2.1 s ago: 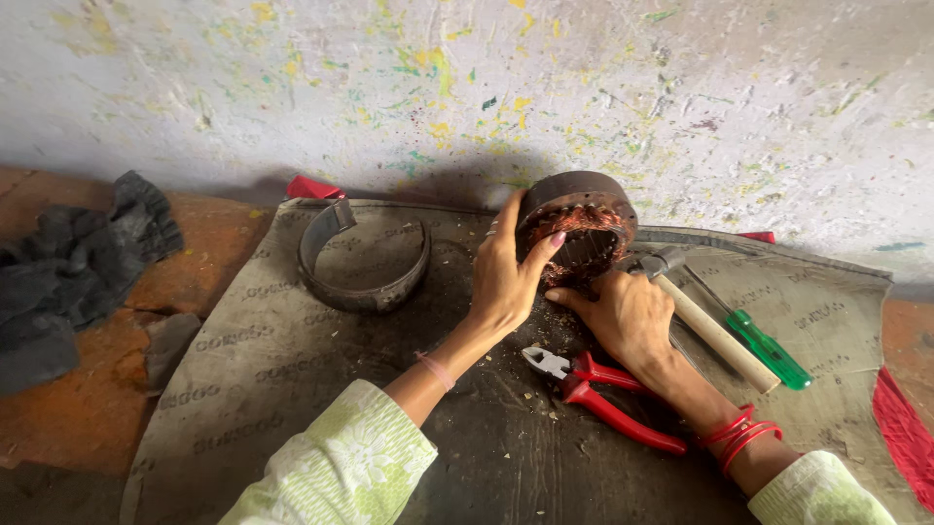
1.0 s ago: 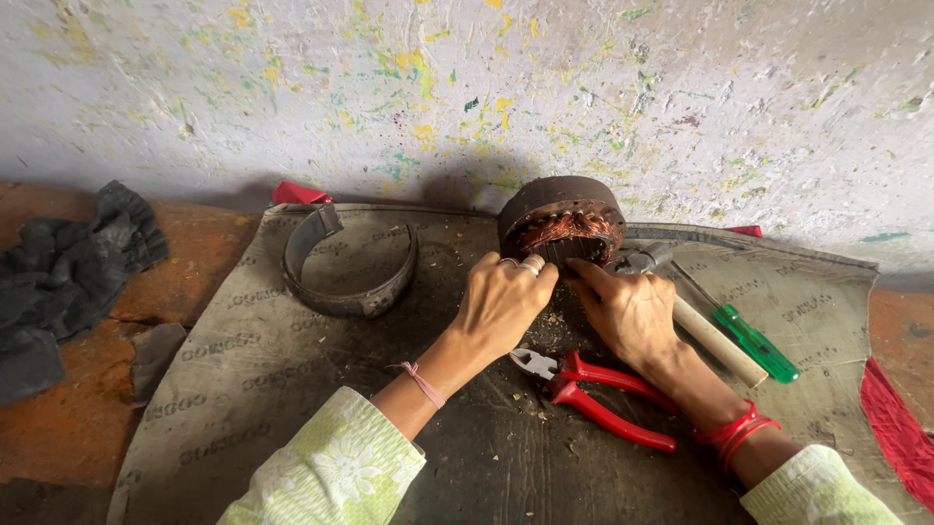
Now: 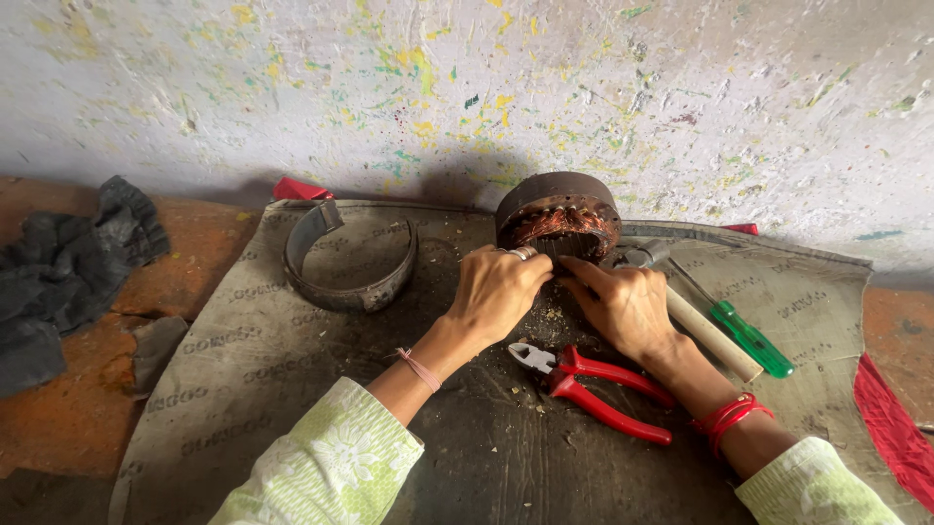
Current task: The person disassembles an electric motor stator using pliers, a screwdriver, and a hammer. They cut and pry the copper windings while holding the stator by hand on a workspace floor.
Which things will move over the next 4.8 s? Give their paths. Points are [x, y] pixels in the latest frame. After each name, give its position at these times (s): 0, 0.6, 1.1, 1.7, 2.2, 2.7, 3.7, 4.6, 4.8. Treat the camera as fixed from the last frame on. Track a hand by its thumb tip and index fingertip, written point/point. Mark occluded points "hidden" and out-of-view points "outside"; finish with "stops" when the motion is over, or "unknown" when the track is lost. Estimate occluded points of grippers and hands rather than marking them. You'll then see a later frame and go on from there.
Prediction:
green-handled screwdriver: [731, 321] [731, 321] [731, 321] [749, 328] [652, 308] [660, 298] [620, 312] [623, 253] [621, 259]
left hand: [549, 271]/[542, 274] [547, 266]/[542, 262] [553, 235]/[509, 169] [551, 239]/[512, 189] [549, 237]/[518, 200] [529, 223]/[505, 202] [618, 235]/[595, 163] [569, 174]/[564, 154] [582, 168]/[564, 149]
right hand: [567, 283]/[566, 259] [573, 287]/[567, 263] [665, 284]/[698, 279] [715, 300]/[719, 290] [637, 317]/[636, 297] [633, 307]/[641, 292] [618, 336]/[625, 291] [614, 268]/[609, 255] [601, 270]/[604, 256]

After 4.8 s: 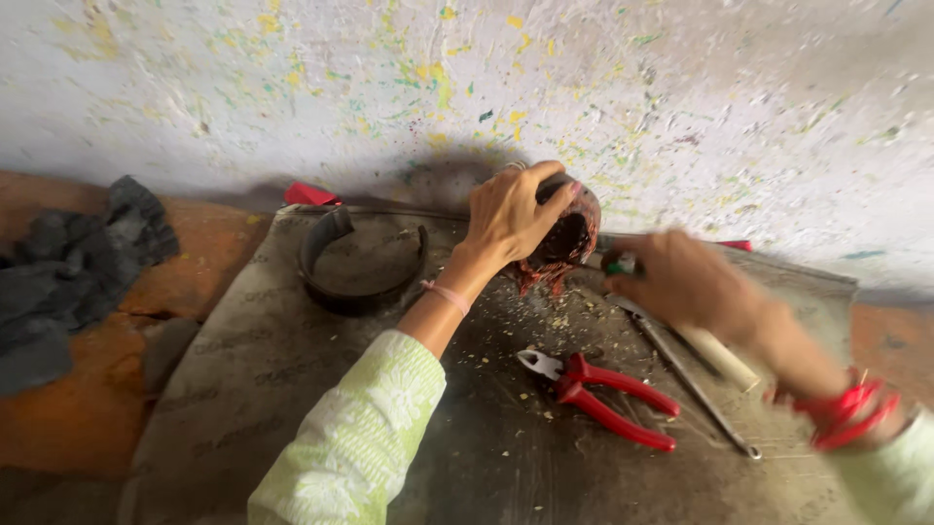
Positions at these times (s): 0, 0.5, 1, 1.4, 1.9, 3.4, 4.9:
motor stator with copper windings: [555, 229] [551, 225] [554, 228] [565, 240] [562, 238] [564, 241] [566, 247]
red-handled pliers: [588, 389] [588, 389] [588, 389] [588, 389] [588, 389] [588, 389] [606, 332]
green-handled screwdriver: [617, 267] [614, 313] [608, 316] [595, 313] [599, 317] [687, 370] [687, 370]
left hand: [580, 183]/[562, 166] [578, 186]/[556, 168] [584, 197]/[565, 177] [612, 221]/[588, 183] [610, 199]/[571, 209] [609, 207]/[586, 211] [609, 206]/[583, 214]
right hand: [598, 279]/[599, 266] [612, 330]/[613, 300] [603, 330]/[605, 298] [587, 326]/[586, 295] [596, 343]/[609, 299] [596, 430]/[604, 349] [619, 346]/[618, 346]

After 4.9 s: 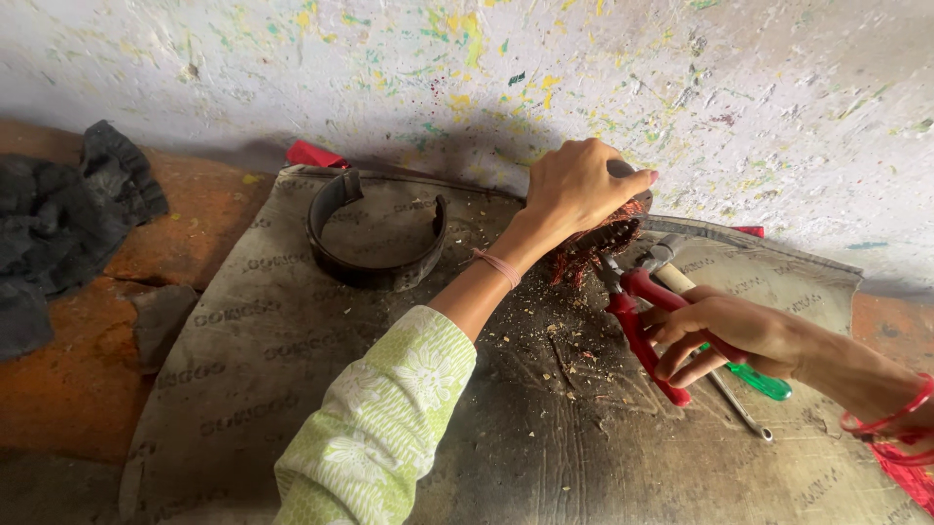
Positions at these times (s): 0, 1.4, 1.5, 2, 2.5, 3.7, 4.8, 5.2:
motor stator with copper windings: [601, 222] [613, 238] [608, 235] [607, 231] [606, 229] [608, 230] [605, 217] [604, 215]
red-handled pliers: [639, 312] [644, 333] [648, 338] [639, 320] [636, 317] [645, 316] [667, 275] [681, 307]
left hand: [655, 179]/[620, 187] [679, 211]/[657, 206] [674, 207]/[655, 203] [673, 201]/[652, 196] [674, 200]/[652, 196] [674, 202]/[648, 200] [652, 181]/[610, 210] [653, 176]/[613, 206]
right hand: [652, 326]/[646, 327] [651, 363]/[635, 344] [657, 366]/[627, 346] [646, 342]/[621, 327] [645, 346]/[619, 331] [637, 339]/[647, 355] [676, 278]/[700, 261] [674, 327]/[685, 342]

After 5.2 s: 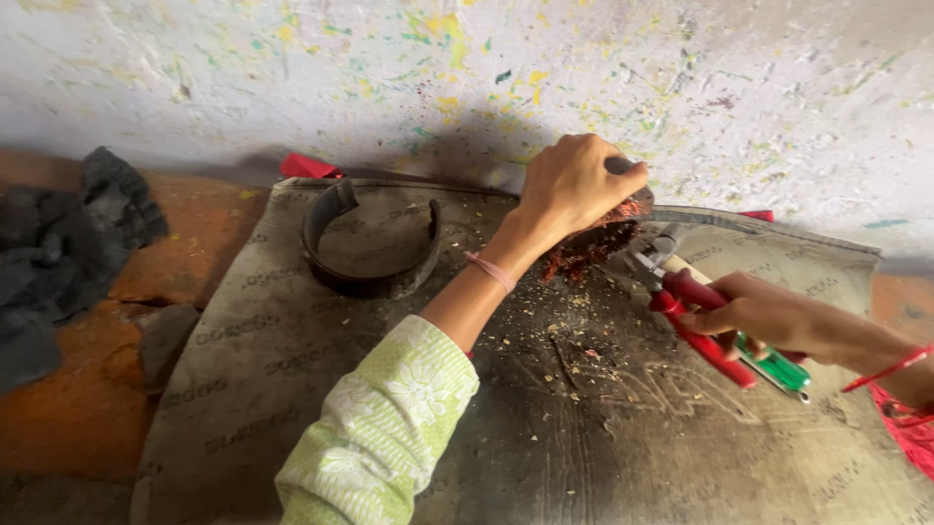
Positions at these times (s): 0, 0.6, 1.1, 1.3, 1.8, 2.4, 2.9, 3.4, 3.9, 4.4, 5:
red-handled pliers: [686, 302] [677, 295] [675, 296] [665, 298] [664, 280] [677, 302] [674, 247] [660, 248] [650, 282] [631, 324] [660, 315]
left hand: [648, 171]/[610, 203] [655, 172]/[625, 199] [675, 196]/[643, 204] [662, 190]/[629, 209] [664, 189]/[633, 201] [664, 179]/[634, 197] [632, 162]/[607, 184] [635, 161]/[606, 177] [654, 180]/[622, 180] stops
right hand: [679, 323]/[692, 338] [666, 307]/[680, 328] [669, 321]/[676, 314] [685, 337]/[682, 343] [664, 295]/[699, 278] [698, 341]/[685, 303] [698, 259]/[688, 203] [687, 260]/[668, 201] [673, 306]/[677, 275] [626, 349]/[609, 344] [664, 330]/[653, 336]

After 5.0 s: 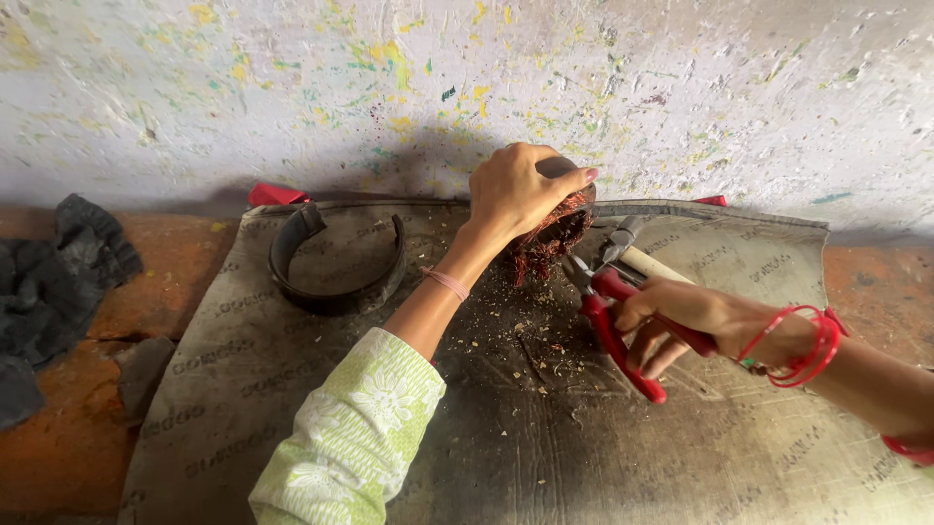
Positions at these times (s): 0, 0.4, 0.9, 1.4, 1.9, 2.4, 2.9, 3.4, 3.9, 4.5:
motor stator with copper windings: [549, 214] [550, 218] [557, 223] [559, 226] [559, 231] [559, 232] [558, 231] [572, 233] [550, 214] [550, 218]
red-handled pliers: [616, 308] [599, 293] [601, 298] [593, 310] [594, 310] [592, 308] [593, 308] [623, 293] [612, 300] [644, 303]
left hand: [596, 175]/[568, 183] [597, 180]/[571, 180] [612, 197]/[588, 199] [618, 206]/[594, 202] [618, 215]/[587, 205] [616, 216]/[586, 202] [615, 214]/[585, 200] [625, 215]/[600, 212] [594, 182]/[576, 182] [585, 182]/[570, 182]
right hand: [620, 322]/[613, 329] [606, 310]/[604, 316] [618, 315]/[612, 314] [602, 331]/[594, 336] [600, 325]/[587, 328] [600, 325]/[597, 333] [592, 343]/[607, 336] [632, 298]/[644, 284] [588, 320]/[627, 292] [632, 245]/[633, 229]

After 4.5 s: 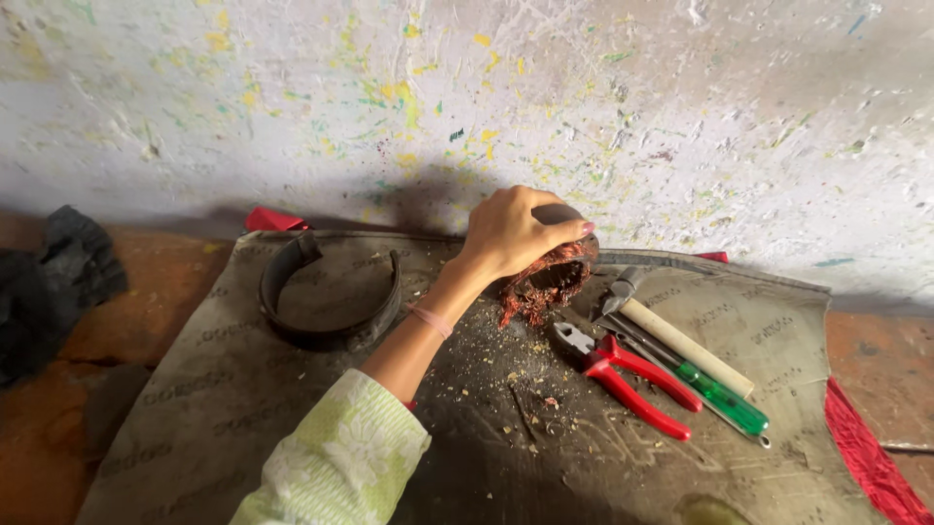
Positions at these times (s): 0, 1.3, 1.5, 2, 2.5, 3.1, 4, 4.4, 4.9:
motor stator with copper windings: [550, 262] [531, 265] [528, 249] [529, 251] [526, 257] [531, 261] [528, 254] stops
red-handled pliers: [617, 369] [617, 369] [617, 369] [617, 369] [617, 369] [660, 376] [703, 306] [662, 310] [608, 348]
left hand: [588, 230]/[572, 227] [533, 255]/[575, 229] [530, 229]/[558, 211] [569, 211]/[523, 173] [543, 228]/[543, 206] [544, 285]/[532, 190] [541, 269]/[527, 186] [508, 282]/[529, 207] [514, 279]/[541, 214]
right hand: [634, 302]/[635, 284] [629, 255]/[614, 243] [591, 258]/[589, 232] [553, 285]/[560, 265] [624, 262]/[604, 254] [618, 381]/[611, 343] [625, 315]/[613, 287] [598, 304]/[575, 311] [552, 347]/[522, 340]

